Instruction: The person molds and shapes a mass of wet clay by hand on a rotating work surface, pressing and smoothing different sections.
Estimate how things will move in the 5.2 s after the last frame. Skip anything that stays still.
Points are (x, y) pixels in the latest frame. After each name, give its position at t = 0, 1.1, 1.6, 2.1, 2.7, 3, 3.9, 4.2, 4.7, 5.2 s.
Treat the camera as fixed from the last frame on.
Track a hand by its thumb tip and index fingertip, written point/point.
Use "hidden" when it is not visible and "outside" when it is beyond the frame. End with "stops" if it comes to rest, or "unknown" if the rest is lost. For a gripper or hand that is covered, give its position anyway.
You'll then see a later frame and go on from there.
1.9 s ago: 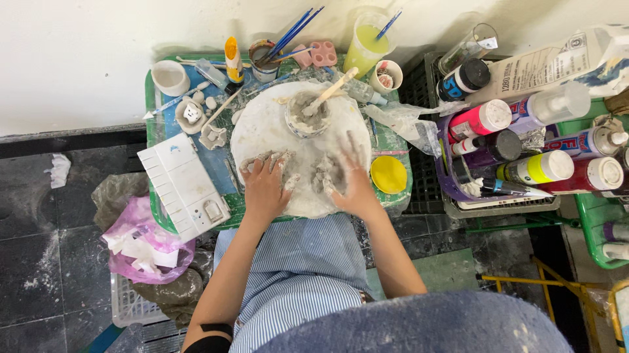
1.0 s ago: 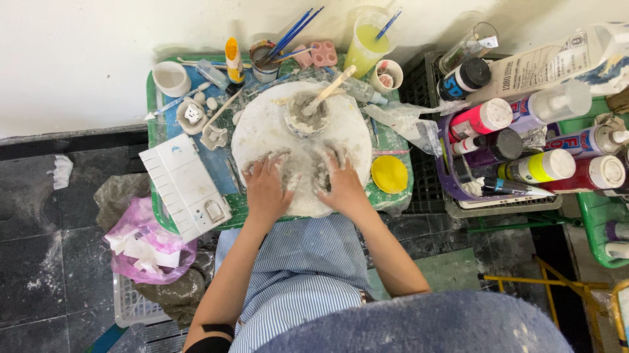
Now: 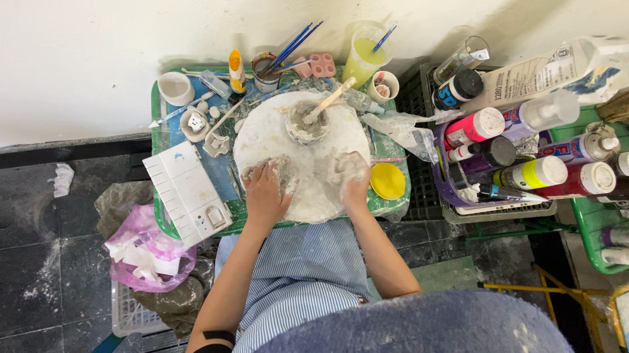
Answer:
wet gray clay lump: (346, 169) (319, 161) (332, 180) (334, 167) (315, 178) (319, 175) (327, 170) (325, 178) (323, 169) (346, 159)
left hand: (288, 195)/(273, 166) (295, 199)/(282, 170) (289, 198)/(271, 166) (257, 193)/(254, 162) (265, 183)/(262, 157) (270, 193)/(262, 161) (271, 174)/(270, 154) (271, 187)/(263, 154) (270, 179)/(263, 157) (272, 181)/(262, 159)
right hand: (346, 158)/(342, 155) (311, 163)/(315, 149) (334, 196)/(330, 172) (324, 180)/(325, 150) (307, 185)/(314, 163) (316, 178)/(315, 163) (328, 177)/(339, 149) (325, 210)/(328, 174) (314, 180)/(316, 151) (333, 167)/(353, 140)

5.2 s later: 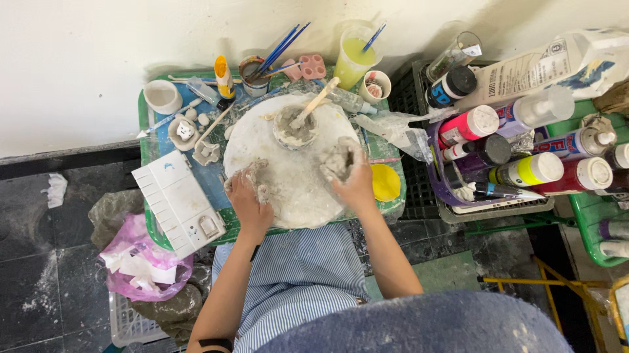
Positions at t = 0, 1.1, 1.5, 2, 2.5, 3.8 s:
wet gray clay lump: (337, 163) (334, 176) (321, 185) (327, 175) (317, 177) (338, 182)
right hand: (325, 171)/(344, 143) (346, 153)/(343, 172) (320, 190)/(318, 166) (322, 190)/(341, 152) (313, 183)/(314, 165) (364, 172)/(343, 163)

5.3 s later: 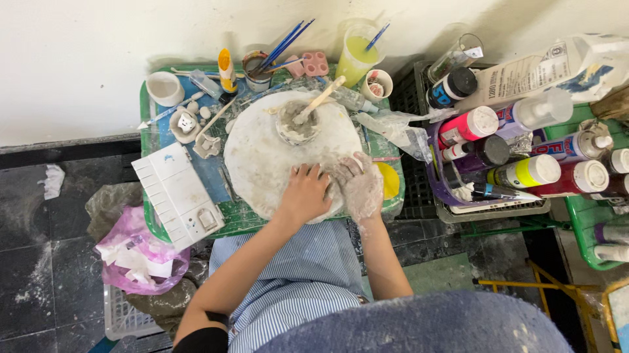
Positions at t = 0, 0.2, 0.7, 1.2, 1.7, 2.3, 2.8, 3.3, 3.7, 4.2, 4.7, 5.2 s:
wet gray clay lump: (326, 178) (323, 178) (331, 168) (350, 178) (331, 184) (285, 192) (303, 182) (298, 194) (306, 182) stops
left hand: (328, 196)/(325, 179) (325, 190)/(321, 183) (306, 205)/(317, 174) (294, 219)/(289, 190) (304, 192)/(313, 178) (271, 166)/(283, 176) (300, 198)/(292, 167) (280, 192)/(280, 197) (291, 202)/(291, 176) (298, 196)/(298, 182) (300, 198)/(296, 178) (296, 193)/(296, 180)
right hand: (371, 165)/(357, 155) (368, 165)/(358, 159) (352, 162)/(337, 150) (366, 160)/(348, 165) (356, 166)/(339, 159) (341, 189)/(339, 173) (309, 194)/(314, 171) (304, 204)/(305, 183) (318, 185)/(317, 170) (320, 195)/(318, 174) stops

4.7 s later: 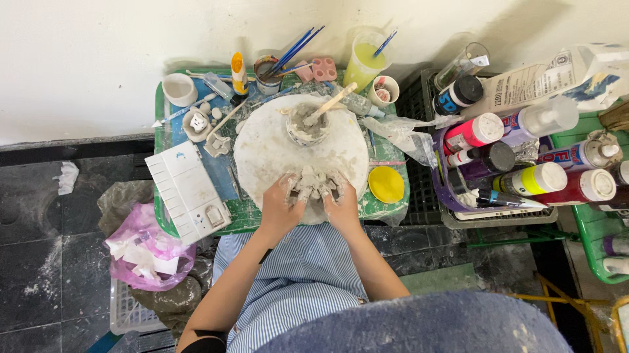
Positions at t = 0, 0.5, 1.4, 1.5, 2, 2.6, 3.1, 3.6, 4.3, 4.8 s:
wet gray clay lump: (310, 182) (310, 179) (309, 180) (310, 179) (315, 182) (318, 182) (313, 177) (315, 173) stops
left hand: (304, 194)/(301, 175) (301, 189)/(301, 177) (304, 181)/(308, 176) (302, 185)/(307, 174) (311, 190)/(313, 176) (310, 203)/(311, 185) (302, 187)/(303, 169) (304, 181)/(306, 164) (308, 186)/(306, 167) (313, 179)/(311, 164)
right hand: (325, 190)/(325, 172) (323, 192)/(321, 170) (318, 192)/(314, 171) (320, 196)/(314, 175) (322, 193)/(317, 173) (322, 183)/(319, 173) (325, 195)/(321, 168) (328, 183)/(325, 165) (334, 180)/(328, 160) (330, 182)/(328, 160)

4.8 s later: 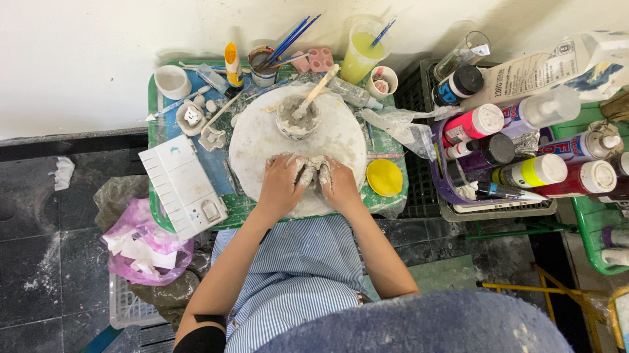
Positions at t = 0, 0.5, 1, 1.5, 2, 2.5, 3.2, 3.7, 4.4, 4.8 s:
wet gray clay lump: (313, 170) (315, 164) (304, 174) (301, 176) (304, 177) (304, 173) (324, 168) (307, 177) (306, 175) (300, 177)
left hand: (308, 177)/(305, 161) (305, 181)/(306, 164) (288, 202)/(292, 170) (279, 194)/(286, 174) (284, 193)/(290, 171) (284, 192)/(277, 167) (312, 169)/(310, 157) (296, 198)/(299, 167) (296, 188)/(298, 167) (290, 202)/(279, 163)
right hand: (326, 179)/(323, 156) (337, 155)/(334, 133) (342, 161)/(336, 150) (314, 188)/(315, 160) (327, 178)/(320, 163) (339, 168)/(334, 156) (345, 159)/(341, 139) (322, 191)/(317, 169) (320, 195)/(319, 167) (311, 195)/(309, 164)

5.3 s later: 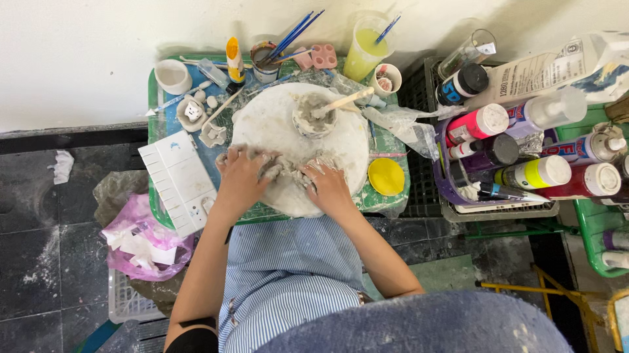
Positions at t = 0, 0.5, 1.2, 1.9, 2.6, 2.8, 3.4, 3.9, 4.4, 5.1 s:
wet gray clay lump: (295, 170) (298, 174) (299, 173) (295, 173) (300, 169) (305, 167) (304, 169) (312, 170) (342, 160) (329, 159)
left hand: (270, 176)/(267, 157) (278, 176)/(284, 159) (279, 185)/(283, 163) (285, 191)/(283, 167) (282, 184)/(281, 164) (284, 183)/(282, 164) (284, 183)/(283, 164) (278, 184)/(280, 164) (248, 164)/(253, 155) (257, 168)/(262, 157)
right hand: (308, 188)/(300, 166) (316, 188)/(317, 176) (313, 192)/(308, 160) (313, 186)/(305, 165) (321, 171)/(315, 158) (342, 166)/(332, 144) (321, 189)/(313, 160) (352, 156)/(351, 140) (350, 146)/(344, 158) (334, 166)/(330, 144)

